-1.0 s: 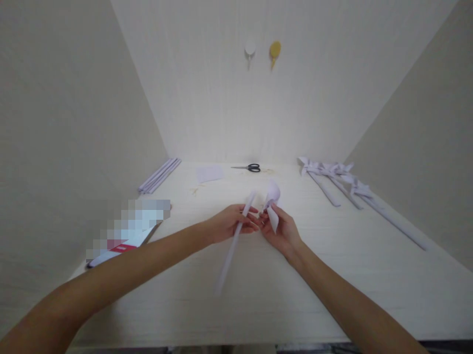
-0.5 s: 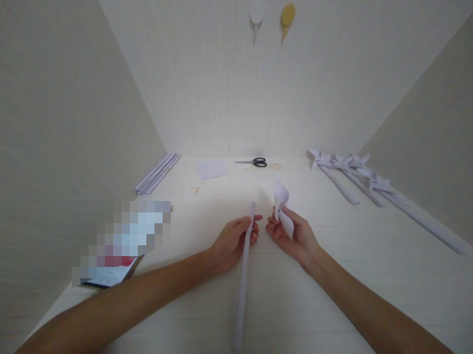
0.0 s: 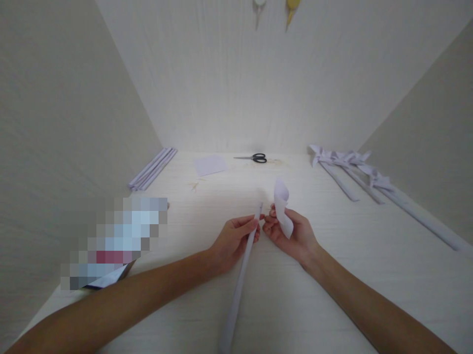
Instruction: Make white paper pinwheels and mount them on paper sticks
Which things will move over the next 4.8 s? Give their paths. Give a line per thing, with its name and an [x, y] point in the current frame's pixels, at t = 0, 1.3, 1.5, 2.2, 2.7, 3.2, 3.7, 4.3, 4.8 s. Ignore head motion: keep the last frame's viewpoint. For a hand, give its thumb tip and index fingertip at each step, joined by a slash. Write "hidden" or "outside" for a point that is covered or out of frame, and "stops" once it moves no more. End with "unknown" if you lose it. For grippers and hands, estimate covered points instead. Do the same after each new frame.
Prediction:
white rolled paper stick: [245, 266] [243, 265] [242, 265] [241, 267] [241, 268] [242, 267] [248, 270] [258, 248] [261, 251]
white paper pinwheel head: [282, 206] [270, 204] [270, 204] [267, 209] [266, 210] [265, 209] [267, 208] [281, 199] [275, 194]
left hand: [263, 220]/[267, 219] [265, 223]/[265, 230] [265, 223]/[266, 229] [265, 223]/[262, 233] [267, 224]/[260, 236] [265, 222]/[259, 236] [266, 225]/[264, 234] [274, 236]/[276, 235] [274, 244]/[272, 244]
right hand: [279, 208]/[278, 206] [272, 207]/[267, 207] [271, 207]/[266, 209] [268, 210]/[264, 211] [267, 211]/[266, 212] [266, 210]/[265, 213] [268, 208]/[266, 211] [283, 198]/[283, 195] [291, 192]/[285, 192]

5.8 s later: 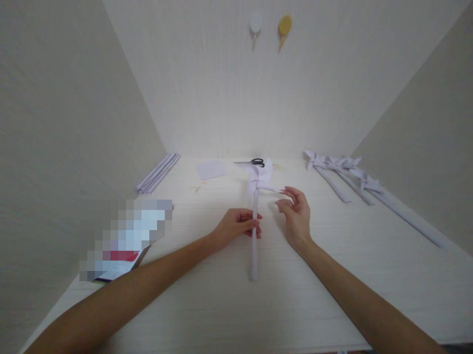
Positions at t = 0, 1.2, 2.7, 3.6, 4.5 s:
right hand: [278, 204]/[286, 189] [284, 207]/[288, 183] [284, 208]/[282, 190] [284, 207]/[292, 181] [272, 218]/[264, 203]

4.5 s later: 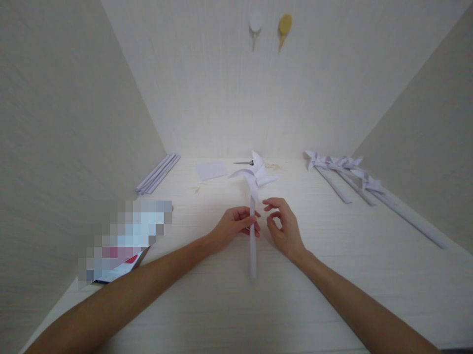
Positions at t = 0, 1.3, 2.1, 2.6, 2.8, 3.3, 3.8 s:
white rolled paper stick: [253, 229] [331, 183] [374, 209] stops
white paper pinwheel head: [254, 176] [311, 149] [348, 172] stops
left hand: [257, 217]/[260, 217] [248, 208]/[250, 206] [249, 212]/[251, 210] [249, 211]/[251, 210] [250, 212]/[252, 210] [256, 218]/[253, 224] [255, 217]/[257, 221]
right hand: [271, 220]/[263, 204] [335, 195]/[340, 196] [373, 217]/[380, 219] [375, 219]/[383, 220] [377, 216]/[388, 219] [278, 226]/[280, 234] [268, 237]/[268, 245]

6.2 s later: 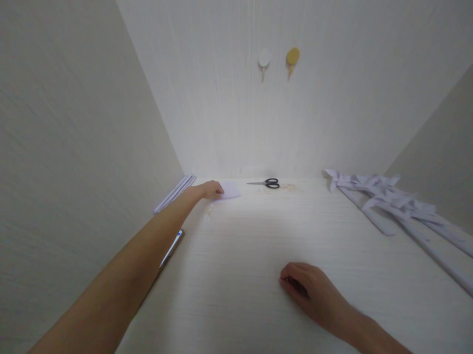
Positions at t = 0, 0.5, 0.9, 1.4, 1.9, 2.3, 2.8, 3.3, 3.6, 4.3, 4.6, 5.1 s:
white square paper sheet: [227, 190] [227, 189] [227, 189] [226, 188] [227, 188] [227, 188] [229, 179] [253, 190] [275, 247] [276, 279] [275, 281] [276, 271]
right hand: [286, 280]/[284, 289] [286, 279]/[284, 288] [287, 280]/[284, 289] [287, 281]/[285, 290] [287, 281]/[285, 289] [287, 282]/[285, 290] [288, 281]/[286, 290] [292, 275]/[285, 276] [292, 267]/[289, 266] [292, 257]/[298, 269] [290, 253]/[295, 261] [289, 249]/[298, 267]

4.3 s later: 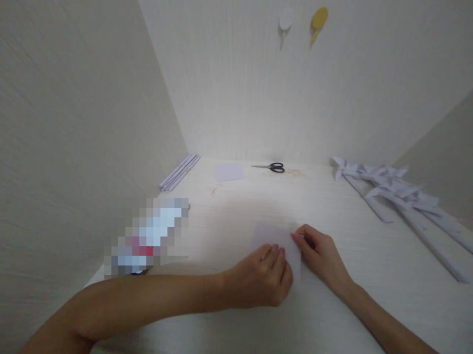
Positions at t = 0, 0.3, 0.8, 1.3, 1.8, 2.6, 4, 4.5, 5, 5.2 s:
white square paper sheet: [276, 251] [275, 252] [277, 244] [281, 234] [273, 237] [275, 247] [274, 238] [273, 240] [269, 246] [269, 248]
left hand: [285, 278]/[286, 265] [262, 279]/[263, 269] [259, 263]/[262, 258] [263, 271]/[272, 259] [263, 271]/[273, 261] [253, 224]/[251, 212] [268, 213]/[276, 215] [268, 211]/[276, 215] [267, 210]/[275, 218] [269, 211]/[276, 219]
right hand: [293, 234]/[297, 244] [291, 230]/[294, 238] [291, 227]/[298, 243] [291, 230]/[286, 216] [277, 263]/[266, 231] [285, 255]/[268, 234] [297, 251]/[274, 230] [298, 254]/[272, 233] [285, 271]/[273, 240] [295, 246]/[285, 232]

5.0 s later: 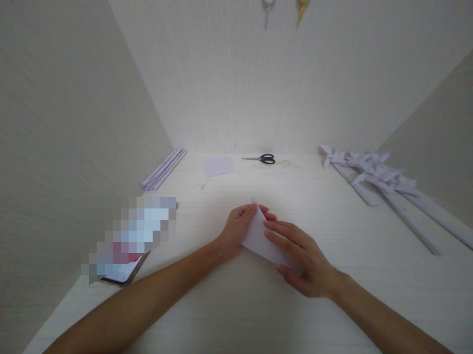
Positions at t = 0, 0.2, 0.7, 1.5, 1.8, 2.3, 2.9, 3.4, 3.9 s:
white square paper sheet: [262, 240] [262, 242] [265, 258] [258, 256] stops
left hand: [259, 203]/[267, 211] [261, 204]/[268, 212] [283, 220]/[284, 243] [283, 227]/[283, 238] [282, 230]/[280, 239] [284, 231]/[283, 237] [284, 235]/[283, 242] [282, 236]/[281, 241] [279, 233]/[277, 237]
right hand: [279, 264]/[266, 234] [288, 237]/[278, 225] [273, 214]/[264, 210] [275, 219]/[273, 217] [277, 218]/[274, 215] [278, 220]/[276, 218] [277, 221]/[279, 222] [276, 221]/[278, 221] [274, 218]/[276, 221]

